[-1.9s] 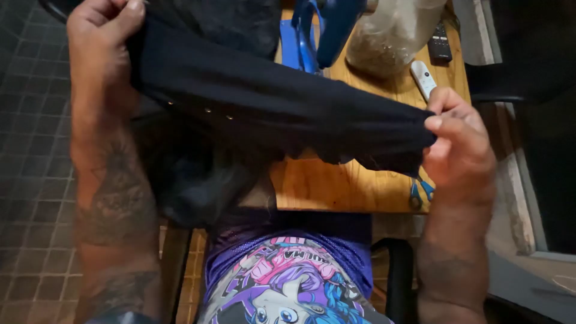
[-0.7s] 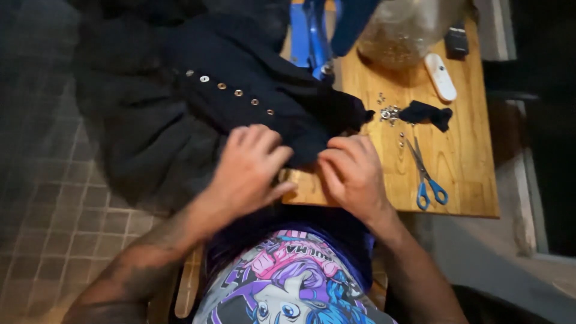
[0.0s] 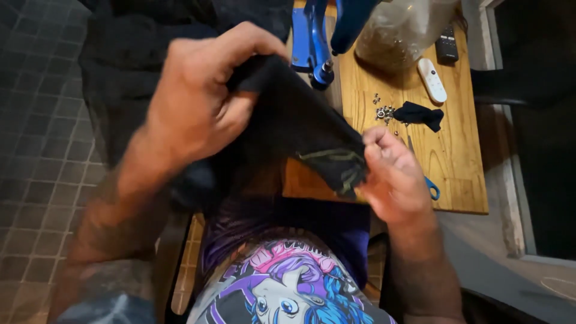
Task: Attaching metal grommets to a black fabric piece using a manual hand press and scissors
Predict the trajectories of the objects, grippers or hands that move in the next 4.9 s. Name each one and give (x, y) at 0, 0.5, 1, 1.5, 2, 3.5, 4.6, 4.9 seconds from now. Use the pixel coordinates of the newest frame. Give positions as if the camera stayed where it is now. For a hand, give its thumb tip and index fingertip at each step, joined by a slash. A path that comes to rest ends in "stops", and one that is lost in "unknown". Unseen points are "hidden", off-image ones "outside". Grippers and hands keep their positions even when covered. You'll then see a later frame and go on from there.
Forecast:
black garment with grommets: (234, 117) (237, 124) (238, 121) (235, 121) (239, 110) (213, 93) (219, 83) (213, 82)
blue-handled scissors: (427, 180) (427, 180) (427, 180) (427, 180) (427, 180) (418, 172) (417, 183) (392, 174)
left hand: (241, 86)/(281, 64) (309, 98)/(307, 96) (291, 93)/(298, 74) (278, 92)/(285, 92) (274, 74)/(281, 73) (317, 118)/(323, 116) (316, 132)/(317, 122) (319, 123)/(322, 113)
right hand: (368, 148)/(365, 145) (363, 167)/(360, 160) (367, 155)/(363, 152) (360, 157)/(356, 151) (363, 164)/(362, 160) (420, 197)/(426, 187) (415, 213)/(421, 185) (397, 201)/(398, 167)

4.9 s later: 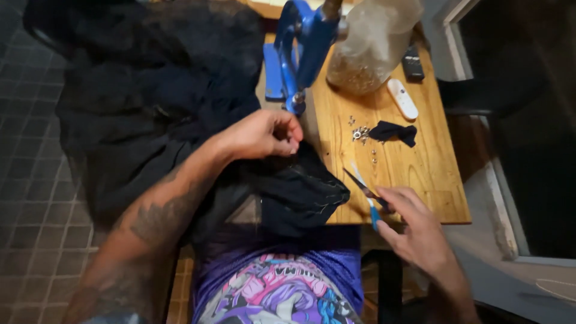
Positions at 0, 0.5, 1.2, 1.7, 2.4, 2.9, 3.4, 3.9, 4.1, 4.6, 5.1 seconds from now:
black garment with grommets: (189, 121) (189, 118) (190, 126) (187, 121) (188, 124) (182, 123) (182, 121) (180, 122) (183, 121) (177, 122) (176, 123)
blue-handled scissors: (369, 196) (334, 180) (331, 181) (333, 180) (333, 180) (315, 168) (318, 161) (315, 159) (316, 158) (303, 153) (301, 150)
left hand: (296, 151)/(298, 142) (287, 161)/(292, 150) (297, 165)/(304, 161) (303, 155)/(306, 152) (305, 154)/(314, 129) (310, 153)/(324, 121) (314, 153)/(325, 121) (314, 149)/(324, 120) (310, 145)/(316, 121) (302, 131)/(302, 119) (304, 132)/(306, 119)
right hand: (378, 221)/(376, 188) (343, 207)/(336, 177) (333, 203)/(334, 175) (333, 203)/(336, 175) (350, 201)/(334, 178) (335, 181)/(317, 164) (338, 175)/(324, 163) (336, 169)/(320, 156) (335, 169)/(321, 160) (327, 166)/(309, 151) (325, 161)/(308, 147)

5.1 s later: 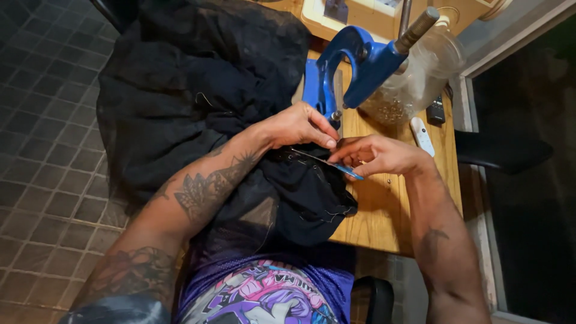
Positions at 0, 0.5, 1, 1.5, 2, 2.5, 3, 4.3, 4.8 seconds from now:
black garment with grommets: (212, 112) (213, 113) (213, 111) (219, 111) (223, 116) (223, 116) (223, 116) (228, 115) (218, 109)
blue-handled scissors: (329, 164) (328, 163) (327, 163) (371, 185) (416, 202) (423, 204) (421, 204) (434, 207) (420, 204)
larger black fabric scrap: (416, 165) (416, 165) (416, 165) (416, 165) (416, 165) (416, 171) (417, 172) (447, 135) (447, 135)
left hand: (336, 147)/(339, 135) (337, 146)/(340, 135) (336, 148)/(338, 135) (334, 154)/(335, 142) (421, 166)/(429, 160) (413, 151)/(409, 150) (405, 165)/(407, 155) (348, 159)/(353, 151) (282, 155)/(294, 138)
right hand: (351, 179)/(336, 162) (349, 177)/(333, 160) (351, 179)/(333, 162) (382, 210)/(369, 185) (399, 223)/(411, 207) (402, 220)/(419, 205) (401, 218)/(415, 203) (425, 228)/(434, 209) (418, 241)/(420, 227)

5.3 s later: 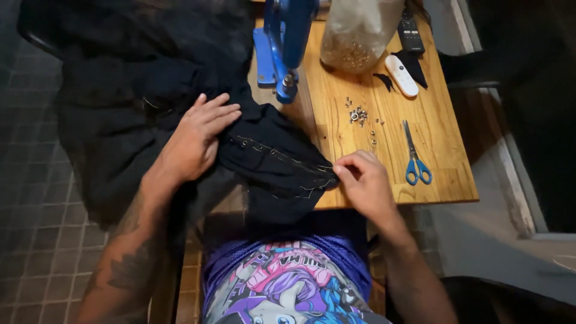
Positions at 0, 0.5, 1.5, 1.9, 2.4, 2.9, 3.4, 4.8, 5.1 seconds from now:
black garment with grommets: (184, 112) (185, 111) (185, 123) (188, 121) (190, 124) (189, 126) (187, 126) (189, 130) (188, 132)
blue-handled scissors: (413, 157) (413, 157) (413, 157) (413, 157) (413, 157) (413, 157) (413, 157) (407, 192) (379, 216)
left hand: (209, 136)/(240, 116) (212, 137)/(242, 118) (312, 167)/(306, 168) (314, 175)/(311, 176) (307, 173)/(305, 174) (303, 163)/(308, 158) (327, 170)/(333, 158) (307, 219)/(300, 213) (309, 217)/(306, 215)
right hand: (335, 166)/(336, 165) (353, 178)/(351, 182) (318, 175)/(321, 161) (323, 180)/(331, 174) (332, 180)/(336, 177) (349, 168)/(344, 181) (346, 176)/(343, 174) (407, 215)/(413, 190) (379, 237)/(377, 215)

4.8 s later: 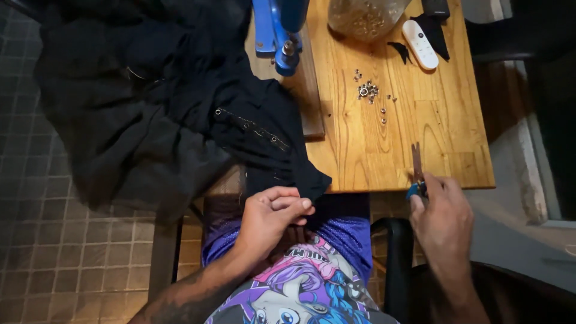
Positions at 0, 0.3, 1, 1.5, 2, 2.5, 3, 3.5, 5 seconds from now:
black garment with grommets: (184, 103) (183, 106) (182, 106) (175, 112) (176, 111) (176, 114) (177, 114) (179, 113) (177, 117)
blue-handled scissors: (418, 176) (386, 202) (327, 235) (318, 230) (310, 227) (312, 232) (314, 242) (312, 234) (310, 229)
left hand: (308, 203)/(301, 196) (310, 201)/(307, 198) (309, 208)/(308, 212) (302, 207)/(300, 212) (300, 214)/(298, 215) (298, 216)/(293, 218) (295, 216)/(309, 207) (306, 222)/(301, 221) (305, 223)/(297, 220)
right hand: (416, 201)/(425, 175) (384, 224)/(383, 201) (334, 262)/(322, 237) (326, 257)/(316, 235) (318, 253)/(306, 232) (323, 259)/(307, 244) (328, 269)/(308, 251) (323, 259)/(305, 250) (324, 252)/(302, 238)

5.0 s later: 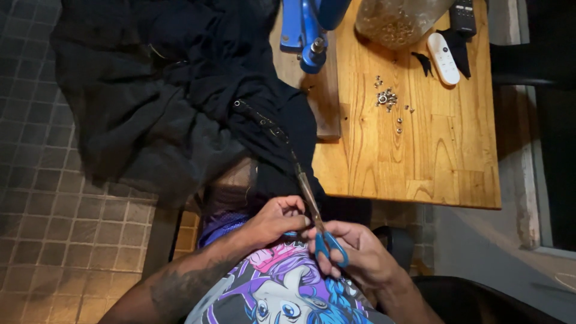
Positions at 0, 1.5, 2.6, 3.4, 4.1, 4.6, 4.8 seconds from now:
black garment with grommets: (193, 99) (222, 74) (204, 76) (198, 69) (198, 69) (196, 65) (200, 58)
blue-handled scissors: (320, 227) (435, 154) stops
left hand: (310, 221)/(302, 217) (332, 141)/(327, 138) (284, 130)/(286, 115) (287, 135)/(289, 118) (284, 130)/(291, 103) (282, 112)/(282, 68) (289, 96)/(285, 82)
right hand: (331, 252)/(307, 236) (447, 181)/(439, 178) (353, 166)/(352, 156) (326, 157)/(335, 152) (354, 150)/(356, 146) (324, 175)/(321, 163) (322, 179)/(331, 158)

